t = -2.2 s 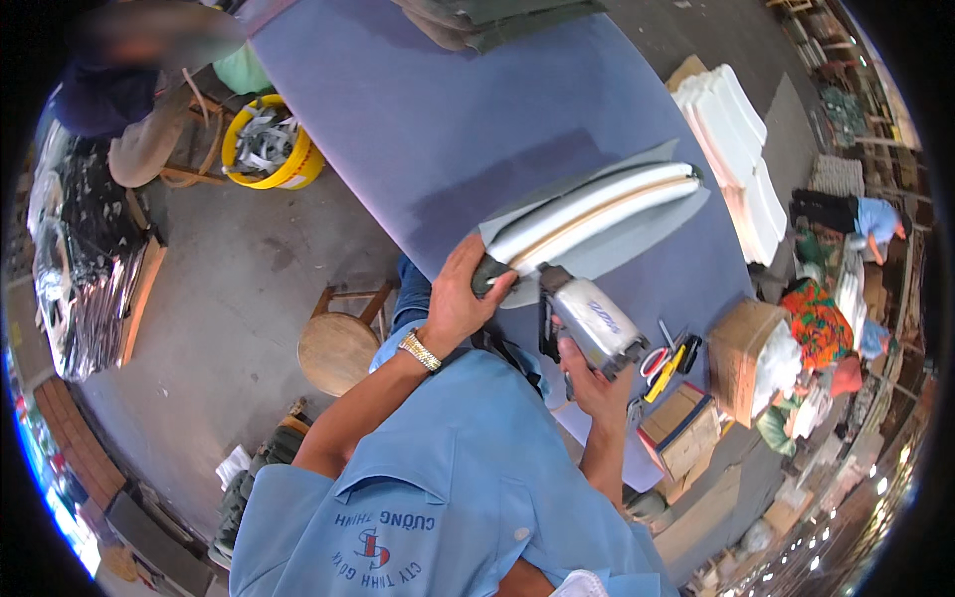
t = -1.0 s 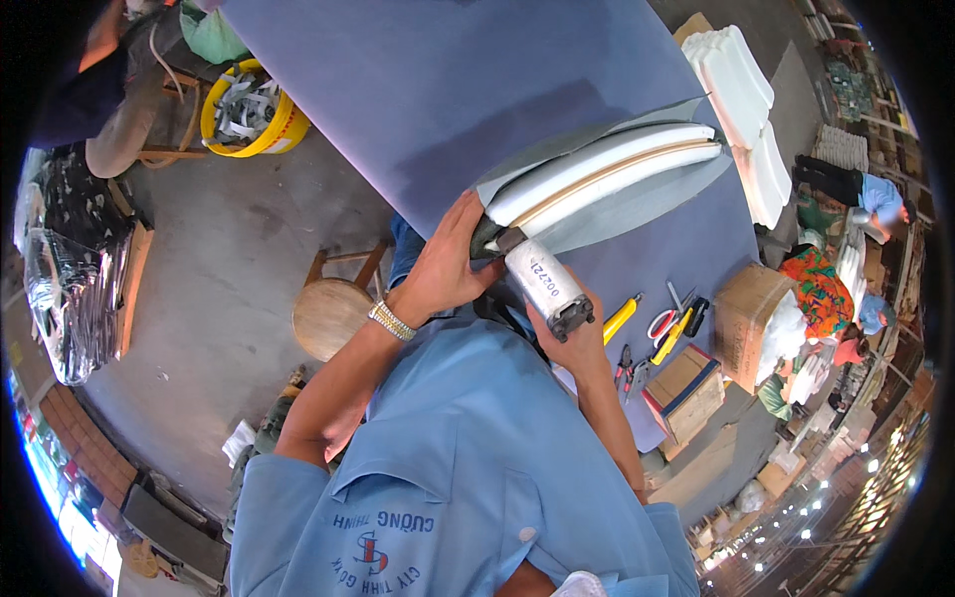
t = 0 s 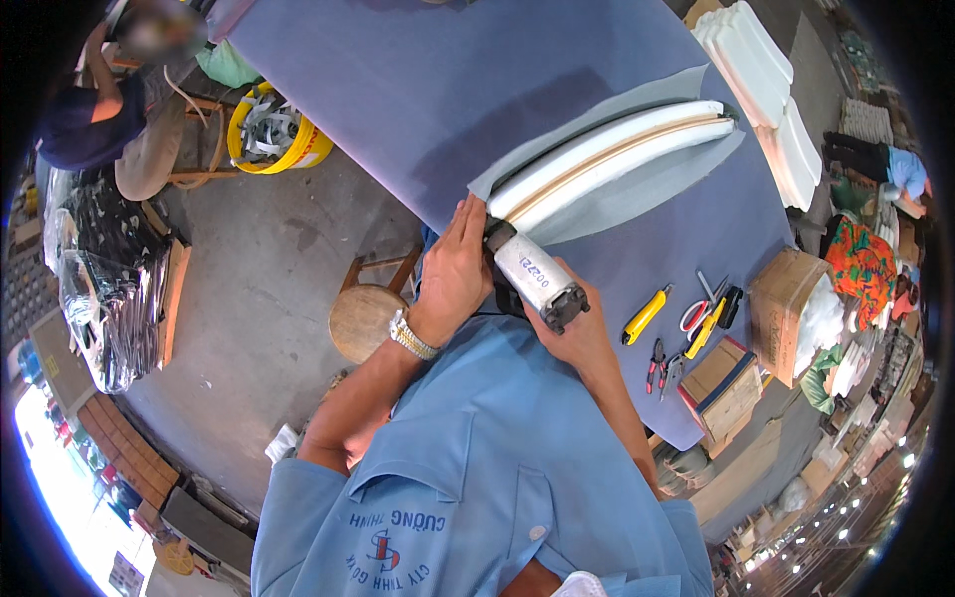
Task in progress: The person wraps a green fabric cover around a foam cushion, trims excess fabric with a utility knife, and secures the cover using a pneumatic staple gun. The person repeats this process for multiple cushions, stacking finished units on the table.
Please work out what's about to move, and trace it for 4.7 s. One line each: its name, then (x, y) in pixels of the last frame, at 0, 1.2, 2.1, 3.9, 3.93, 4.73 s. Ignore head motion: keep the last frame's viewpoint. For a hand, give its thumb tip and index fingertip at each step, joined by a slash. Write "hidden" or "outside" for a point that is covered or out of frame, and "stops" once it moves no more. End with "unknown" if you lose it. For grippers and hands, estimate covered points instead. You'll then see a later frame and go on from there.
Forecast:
foam cushion with green fabric cover: (604, 164) (592, 142) (570, 179) (639, 256) (643, 259) (492, 122)
silver pneumatic staple gun: (534, 275) (599, 282) stops
yellow utility knife: (646, 313) (643, 298) (722, 238) (756, 274) (757, 266) (789, 357)
left hand: (479, 250)/(477, 194) (460, 22)/outside (530, 79)/outside (652, 163)/(720, 86) (658, 168)/(726, 92) outside
right hand: (527, 304)/(532, 269) (626, 299)/(650, 304) (612, 215)/(631, 187) (670, 233)/(688, 208) (670, 216)/(689, 195) (806, 291)/(815, 287)

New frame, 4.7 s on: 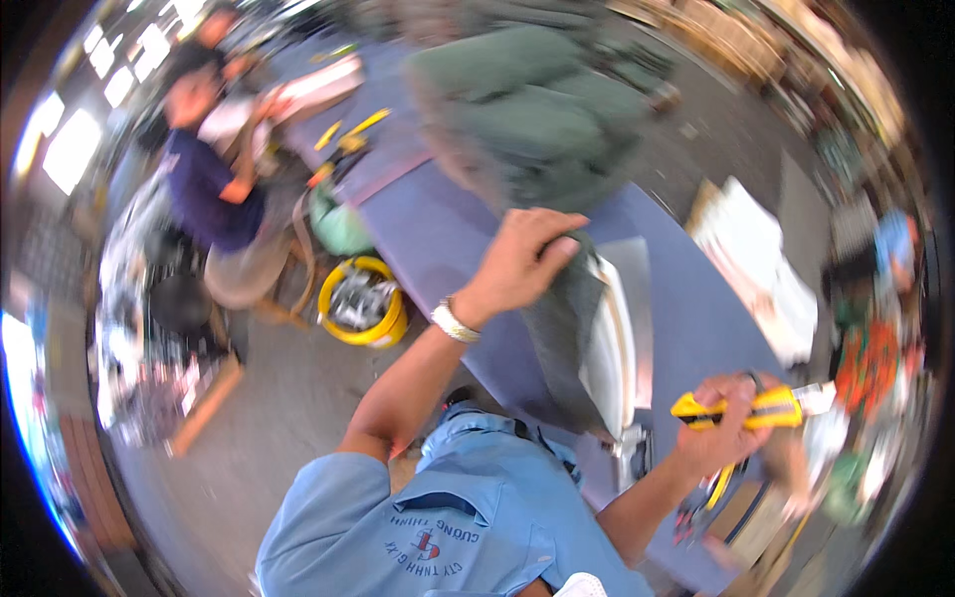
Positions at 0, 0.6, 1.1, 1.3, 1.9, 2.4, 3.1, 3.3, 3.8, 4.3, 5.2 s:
foam cushion with green fabric cover: (589, 336) (490, 323) (517, 329) (496, 350) (504, 409) (562, 363) (568, 370) (588, 368) (582, 361) (583, 357) (588, 349)
yellow utility knife: (739, 407) (498, 261) (656, 458) (672, 456) stops
left hand: (567, 249)/(579, 221) (436, 258)/(449, 260) (402, 255)/(419, 260) (379, 262)/(398, 273) (364, 389)/(374, 369) (485, 373)/(480, 374) (500, 380)/(518, 385) (504, 383)/(522, 384) (522, 420)/(517, 379) (518, 430)/(517, 385) (516, 412)/(527, 377)
right hand: (740, 378)/(749, 376) (507, 256)/(511, 243) (646, 463)/(660, 460) (668, 455)/(687, 450) (620, 383)/(602, 374) (641, 405)/(624, 407) (563, 414)/(572, 442) (556, 396)/(570, 424) (543, 380)/(545, 406) (539, 390)/(550, 425) (538, 385)/(556, 408)

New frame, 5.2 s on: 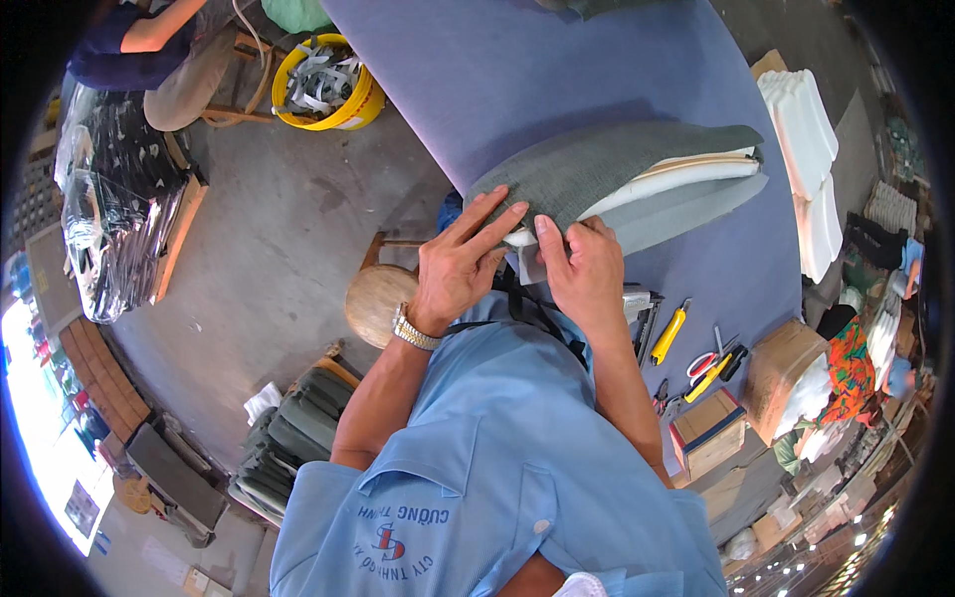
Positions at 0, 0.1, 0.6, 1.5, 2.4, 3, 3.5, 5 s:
foam cushion with green fabric cover: (619, 187) (619, 181) (614, 167) (617, 186) (607, 188) (608, 187) (610, 188) (607, 216)
silver pneumatic staple gun: (639, 313) (639, 313) (639, 313) (627, 312) (624, 308) (580, 287) (559, 291) (641, 318)
left hand: (497, 250)/(519, 206) (490, 246)/(514, 203) (507, 213)/(486, 169) (525, 224)/(503, 171) (533, 236)/(512, 179) (518, 243)/(515, 181) (504, 248)/(514, 181) (510, 290)/(541, 241)
right hand: (535, 223)/(554, 258) (527, 217)/(543, 245) (515, 207)/(519, 223) (607, 324)/(635, 303) (586, 334)/(607, 308) (552, 313)/(562, 287) (538, 319)/(544, 279) (729, 239)/(706, 246)

